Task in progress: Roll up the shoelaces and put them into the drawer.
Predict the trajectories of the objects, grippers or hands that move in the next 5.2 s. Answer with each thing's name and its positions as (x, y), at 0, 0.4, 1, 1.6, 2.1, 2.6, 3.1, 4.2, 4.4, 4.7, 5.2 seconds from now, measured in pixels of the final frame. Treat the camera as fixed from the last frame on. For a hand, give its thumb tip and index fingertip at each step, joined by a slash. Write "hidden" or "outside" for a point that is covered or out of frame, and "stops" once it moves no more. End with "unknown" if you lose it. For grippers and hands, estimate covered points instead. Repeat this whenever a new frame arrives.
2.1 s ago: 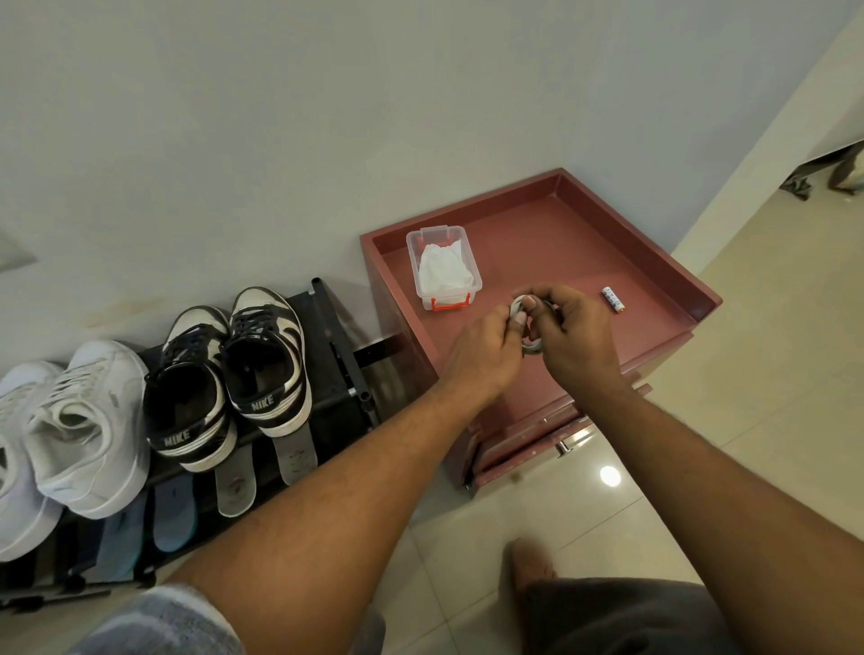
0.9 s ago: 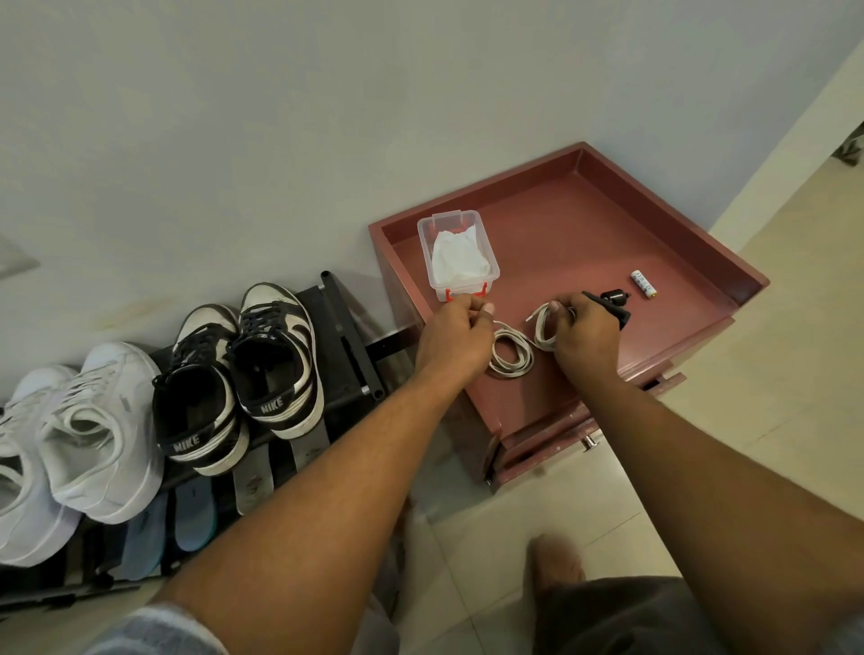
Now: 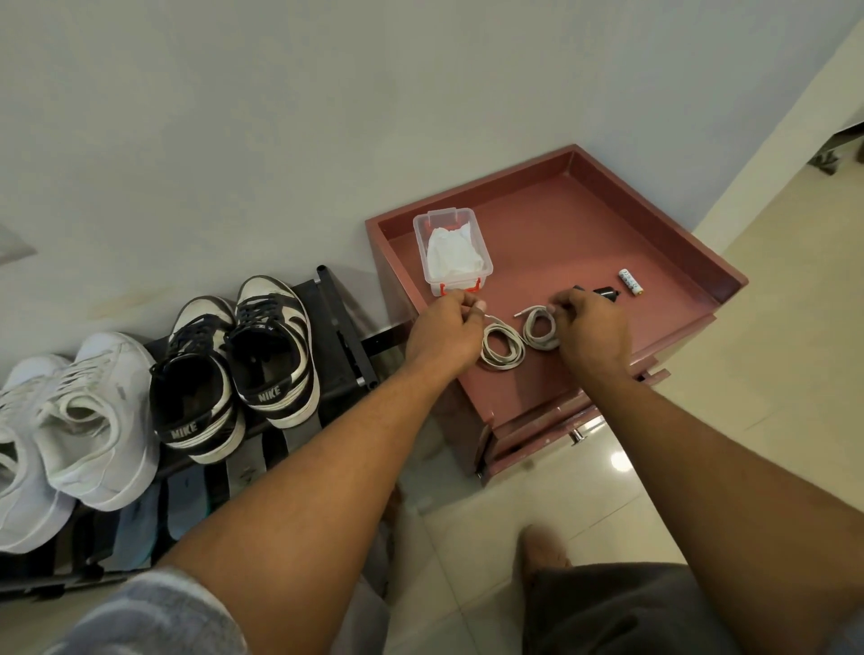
coiled white shoelace: (501, 346) (500, 345) (499, 345) (499, 345) (499, 345) (499, 345) hidden (501, 366) (503, 370) (512, 379) (580, 419)
red-brown drawer with metal knob: (574, 401) (574, 401) (603, 384) (617, 388) (656, 443) (679, 472) (689, 470) stops
left hand: (482, 299)/(485, 305) (553, 336)/(555, 332) (612, 442)/(599, 417) (615, 459)/(601, 425) (688, 510)/(672, 463) (692, 529)/(657, 488) (567, 367)/(571, 360) (478, 342)/(483, 348) (474, 338)/(478, 348) (497, 357)/(497, 356) (574, 402)/(561, 402)
right hand: (558, 304)/(554, 299) (631, 322)/(629, 316) (614, 416)/(604, 401) (627, 433)/(612, 404) (676, 484)/(655, 455) (699, 519)/(666, 491) (592, 396)/(601, 395) (520, 350)/(517, 357) (521, 349)/(520, 357) (519, 360)/(535, 363) (579, 407)/(583, 400)

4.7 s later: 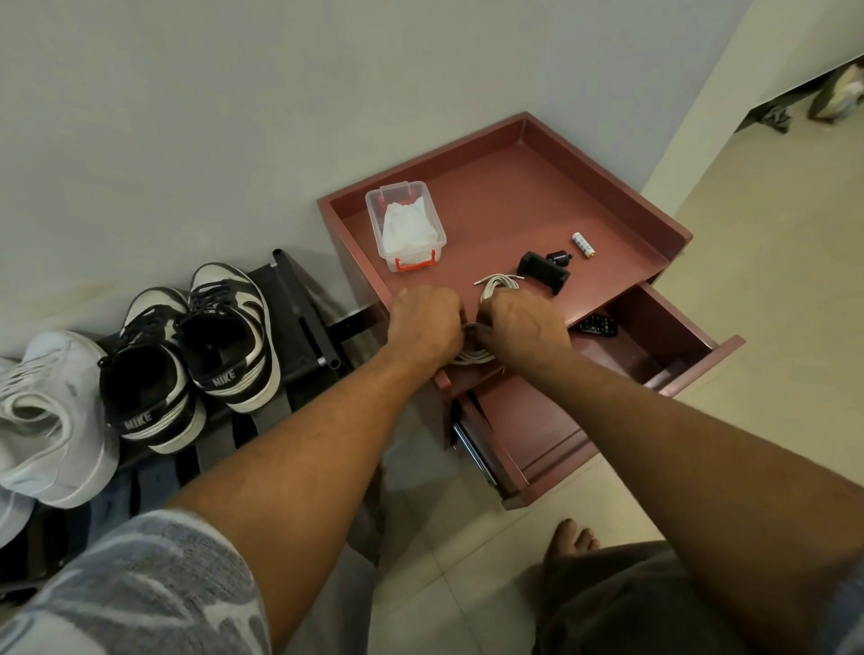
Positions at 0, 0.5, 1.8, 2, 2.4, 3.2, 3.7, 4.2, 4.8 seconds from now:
coiled white shoelace: (470, 346) (534, 378) (516, 414) stops
coiled white shoelace: (498, 288) (498, 288) (498, 288) (498, 288) (501, 295) (500, 308) (537, 340) (573, 376) (554, 388)
left hand: (455, 325)/(455, 325) (530, 363)/(518, 363) (508, 342)/(500, 328) (509, 342)/(500, 329) (484, 302)/(482, 297) (477, 295)/(479, 285) (497, 310)/(492, 288) (522, 318)/(513, 299) (521, 313)/(514, 298)
right hand: (476, 326)/(492, 329) (536, 368)/(540, 361) (531, 390)/(531, 379) (533, 397)/(535, 374) (533, 338)/(529, 333) (522, 287)/(512, 291) (540, 319)/(538, 312) (570, 358)/(573, 352) (559, 371)/(562, 363)

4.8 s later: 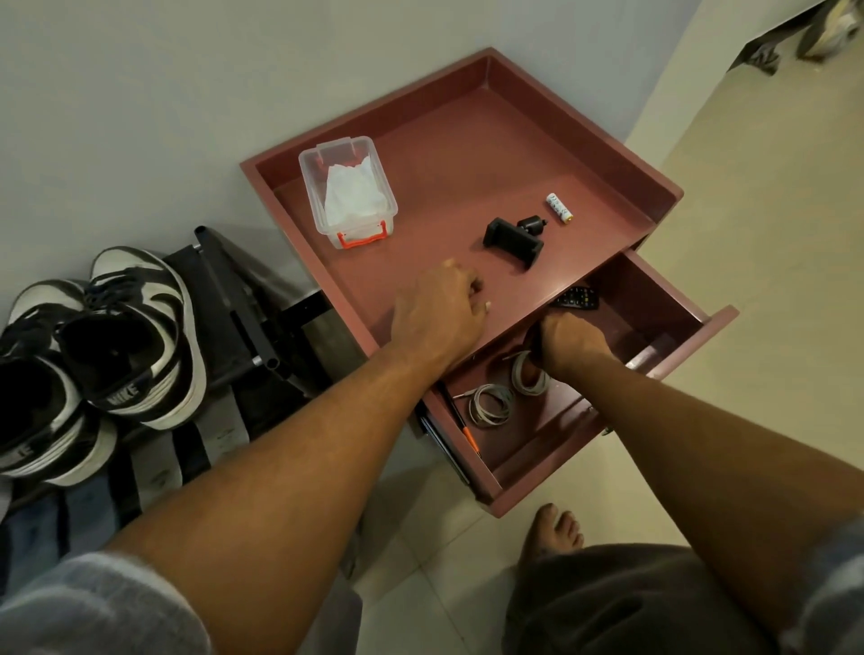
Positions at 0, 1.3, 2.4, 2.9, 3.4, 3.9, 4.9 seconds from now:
black phone holder clamp: (514, 242) (514, 242) (511, 240) (527, 272) (530, 266) (530, 268) (597, 296)
small white battery: (559, 207) (559, 207) (559, 207) (559, 207) (560, 208) (571, 217) (644, 249)
left hand: (488, 293)/(479, 275) (483, 295)/(478, 276) (482, 296)/(481, 279) (528, 289)/(505, 228) (523, 267)/(513, 252) (522, 272)/(512, 256) (589, 304)/(581, 295)
right hand: (534, 353)/(538, 344) (534, 351)/(538, 335) (526, 261)/(513, 223) (537, 283)/(527, 257) (574, 224)/(560, 195) (564, 228)/(578, 201) (658, 264)/(648, 248)

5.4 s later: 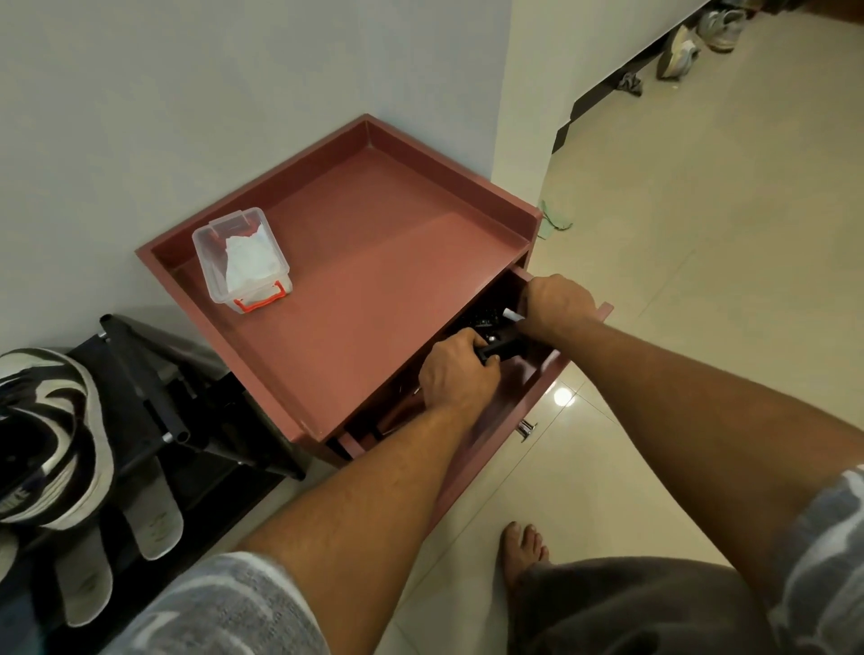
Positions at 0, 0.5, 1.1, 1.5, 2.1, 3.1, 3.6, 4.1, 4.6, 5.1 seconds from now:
black phone holder clamp: (498, 344) (483, 367) (493, 367) (495, 364) (489, 369) (489, 369) (489, 369) hidden hidden hidden
small white battery: (513, 316) (504, 340) (501, 344) (501, 345) (498, 345) (498, 345) (498, 345) hidden hidden hidden
red-brown drawer with metal knob: (520, 413) (520, 413) (520, 413) (520, 413) (520, 413) (517, 413) (501, 395) (451, 355) (444, 348) (422, 363)
left hand: (494, 352)/(486, 345) (473, 375)/(468, 363) (480, 374)/(479, 358) (479, 386)/(479, 365) (486, 381)/(468, 360) (340, 412)/(356, 391) (343, 395)/(358, 384) (349, 388)/(357, 373) (341, 386)/(352, 376) (330, 438)/(343, 381)
right hand: (516, 321)/(535, 316) (521, 334)/(525, 317) (507, 338)/(516, 320) (504, 339)/(514, 322) (524, 315)/(524, 314) (530, 449)/(523, 441) (503, 410)/(505, 396) (465, 361)/(473, 351) (464, 365)/(465, 367) (417, 386)/(446, 358)

